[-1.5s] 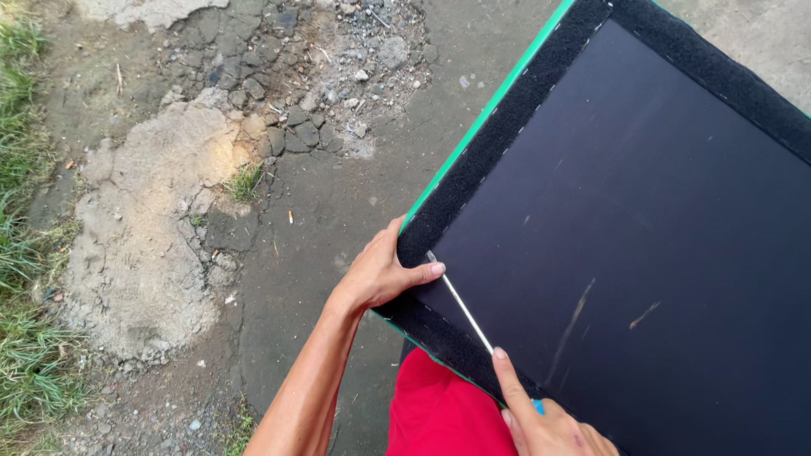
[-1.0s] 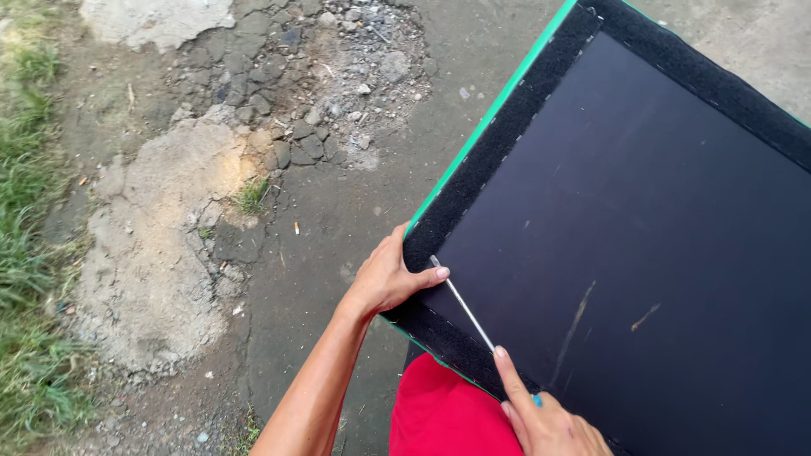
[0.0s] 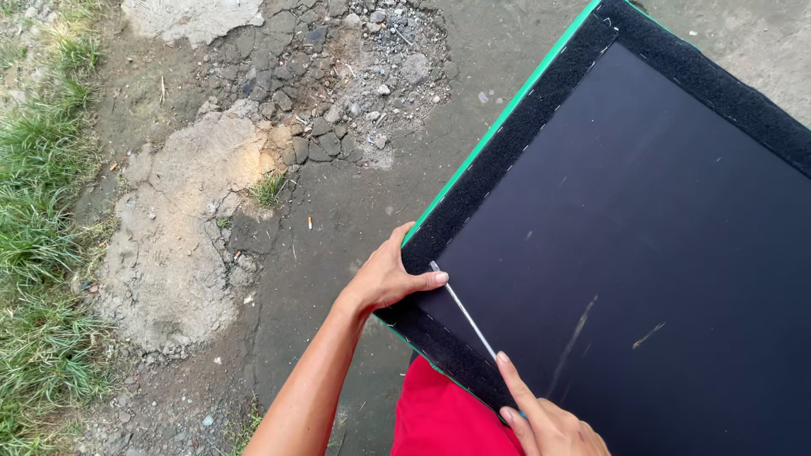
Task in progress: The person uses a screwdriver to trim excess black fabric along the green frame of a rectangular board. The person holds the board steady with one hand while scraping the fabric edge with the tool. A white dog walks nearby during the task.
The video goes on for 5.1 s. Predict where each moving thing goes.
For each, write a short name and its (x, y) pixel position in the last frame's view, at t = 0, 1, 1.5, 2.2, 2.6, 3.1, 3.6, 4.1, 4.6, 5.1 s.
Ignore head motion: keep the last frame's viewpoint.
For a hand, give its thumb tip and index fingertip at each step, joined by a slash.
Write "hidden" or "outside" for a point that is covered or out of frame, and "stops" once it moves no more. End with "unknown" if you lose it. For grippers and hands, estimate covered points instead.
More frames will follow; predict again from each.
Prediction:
flathead screwdriver with blue handle: (497, 358) (522, 326) (554, 292) (540, 293) (546, 292) (542, 308) (529, 298) (543, 297) (536, 308) (531, 316)
left hand: (445, 283)/(416, 222) (444, 276)/(406, 220) (455, 245)/(432, 185) (472, 232)/(450, 171) (469, 230)/(444, 171) (471, 232)/(445, 171) (469, 224)/(452, 172) (469, 226)/(444, 171) (469, 230)/(444, 171) (469, 235)/(441, 172)
right hand: (507, 408)/(505, 349) (537, 357)/(549, 330) (576, 340)/(577, 312) (568, 337)/(554, 292) (573, 333)/(559, 293) (557, 352)/(551, 305) (542, 343)/(533, 293) (554, 346)/(547, 292) (548, 356)/(542, 301) (541, 367)/(538, 309)

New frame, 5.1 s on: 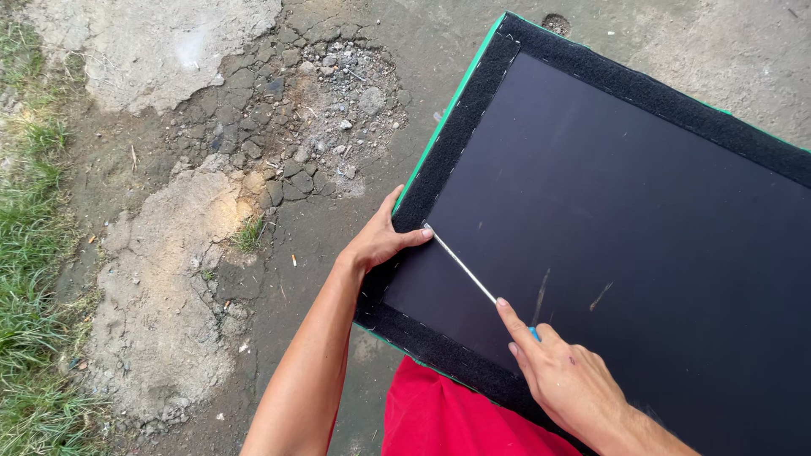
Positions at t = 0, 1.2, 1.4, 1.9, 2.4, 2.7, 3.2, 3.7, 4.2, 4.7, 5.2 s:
flathead screwdriver with blue handle: (497, 303) (479, 303) (487, 303) (487, 305) (478, 302) (477, 306) (493, 317) (482, 327) (472, 331) (458, 321) (472, 322)
left hand: (432, 238)/(401, 185) (428, 233)/(410, 189) (430, 237)/(403, 190) (432, 237)/(403, 186) (434, 237)/(413, 189) (436, 238)/(411, 188) (416, 215)/(397, 196) (421, 260)/(393, 209) (423, 257)/(396, 209) (416, 249)/(398, 215) (421, 254)/(396, 206)
right hand: (512, 349)/(502, 296) (488, 347)/(486, 296) (499, 352)/(494, 301) (497, 352)/(494, 301) (512, 358)/(487, 303) (482, 350)/(482, 295) (506, 350)/(498, 310) (503, 368)/(493, 321) (490, 380)/(482, 324) (471, 374)/(469, 318) (486, 368)/(478, 312)

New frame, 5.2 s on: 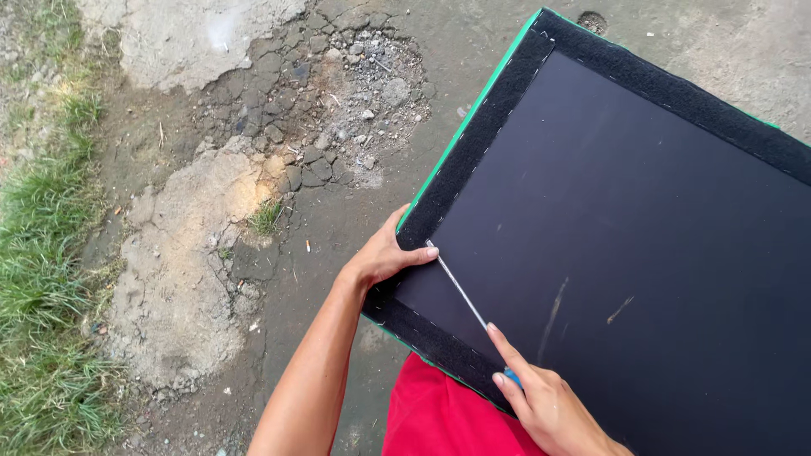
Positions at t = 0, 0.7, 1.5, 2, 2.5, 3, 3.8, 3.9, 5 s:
flathead screwdriver with blue handle: (487, 328) (480, 335) (486, 335) (465, 323) (463, 319) (467, 319) (469, 319) (466, 318) (461, 318)
left hand: (439, 255)/(416, 205) (438, 250)/(420, 202) (401, 221)/(415, 226) (421, 246)/(412, 224) (418, 245)/(410, 221) (418, 245)/(410, 220) (419, 244)/(409, 221) (418, 243)/(410, 221) (420, 242)/(418, 229)
right hand: (498, 375)/(494, 318) (483, 377)/(484, 322) (508, 384)/(497, 337) (483, 365)/(474, 316) (487, 362)/(471, 308) (487, 369)/(478, 317) (491, 371)/(481, 321) (486, 365)/(476, 313) (473, 361)/(472, 319)

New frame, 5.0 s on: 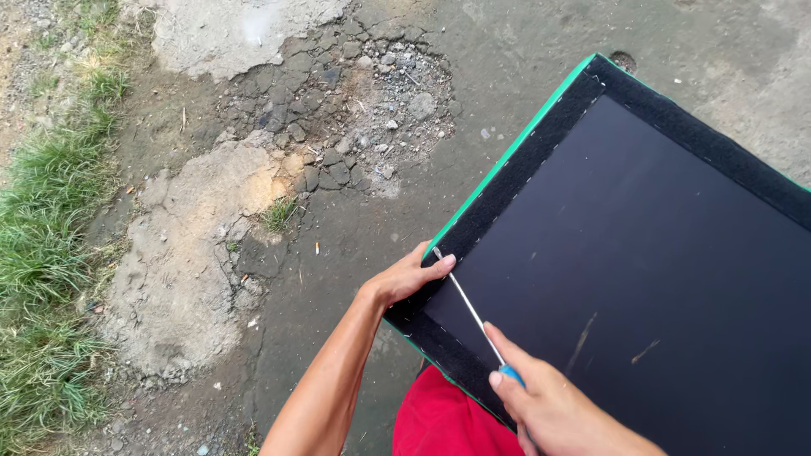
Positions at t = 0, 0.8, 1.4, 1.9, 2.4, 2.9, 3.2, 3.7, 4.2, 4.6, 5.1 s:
flathead screwdriver with blue handle: (489, 339) (477, 344) (493, 344) (487, 342) (498, 338) (502, 323) (510, 320) (508, 320) (513, 334) (506, 348) (519, 334)
left hand: (454, 260)/(446, 245) (454, 262)/(444, 244) (456, 268)/(442, 243) (455, 263)/(446, 244) (458, 261)/(441, 240) (457, 260)/(439, 238) (427, 226)/(441, 231) (407, 220)/(432, 234) (421, 245)/(430, 247) (437, 285)/(426, 255) (442, 280)/(430, 255)
right hand: (500, 385)/(498, 342) (485, 393)/(486, 336) (501, 392)/(506, 338) (492, 387)/(492, 323) (501, 382)/(499, 328) (516, 371)/(505, 312) (521, 360)/(521, 303) (521, 351)/(514, 332) (529, 369)/(525, 348) (522, 376)/(508, 338) (533, 358)/(520, 320)

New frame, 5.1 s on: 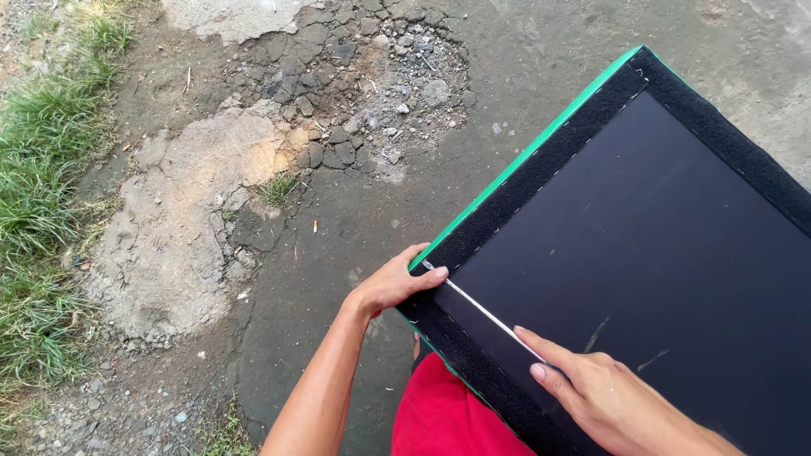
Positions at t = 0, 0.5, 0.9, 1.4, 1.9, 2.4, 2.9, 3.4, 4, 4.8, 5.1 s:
flathead screwdriver with blue handle: (520, 339) (527, 339) (510, 343) (528, 334) (510, 330) (506, 334) (511, 330) (527, 324) (521, 325) (518, 320) (519, 319)
left hand: (446, 275)/(434, 247) (443, 269)/(437, 249) (450, 273)/(440, 250) (445, 268)/(436, 260) (446, 274)/(430, 264) (447, 272)/(429, 258) (447, 271)/(432, 251) (445, 264)/(435, 264) (443, 267)/(430, 253) (439, 263)/(426, 256) (442, 264)/(427, 249)
right hand: (533, 366)/(522, 325) (527, 350)/(507, 318) (526, 383)/(523, 333) (527, 339)/(510, 314) (533, 371)/(519, 318) (506, 356)/(492, 306) (522, 358)/(504, 311) (532, 335)/(510, 306) (532, 338)/(512, 311) (525, 327)/(537, 337) (519, 321)/(543, 334)

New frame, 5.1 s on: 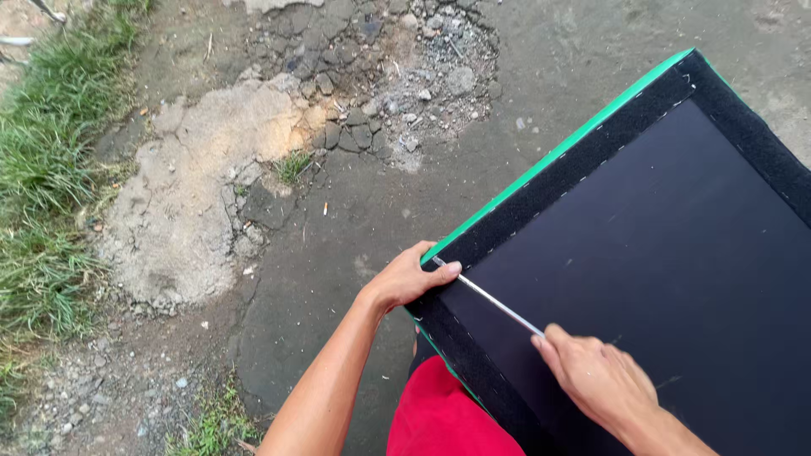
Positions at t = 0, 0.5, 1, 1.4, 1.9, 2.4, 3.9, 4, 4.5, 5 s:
flathead screwdriver with blue handle: (537, 333) (543, 316) (543, 307) (546, 310) (546, 317) (545, 311) (543, 311) (543, 323) (613, 332) (667, 367)
left hand: (461, 269)/(446, 250) (459, 264)/(445, 247) (459, 262)/(447, 258) (459, 261)/(445, 263) (461, 264)/(447, 253) (461, 262)/(447, 257) (447, 297)/(437, 256) (446, 300)/(434, 254) (490, 256)/(465, 213) (481, 271)/(461, 225)
right hand: (538, 336)/(562, 352) (548, 319)/(584, 347) (543, 307)/(589, 341) (544, 312)/(571, 337) (544, 318)/(566, 341) (542, 311)/(568, 346) (559, 335)/(557, 309) (564, 356)/(565, 332) (607, 376)/(622, 363) (655, 411)/(673, 404)

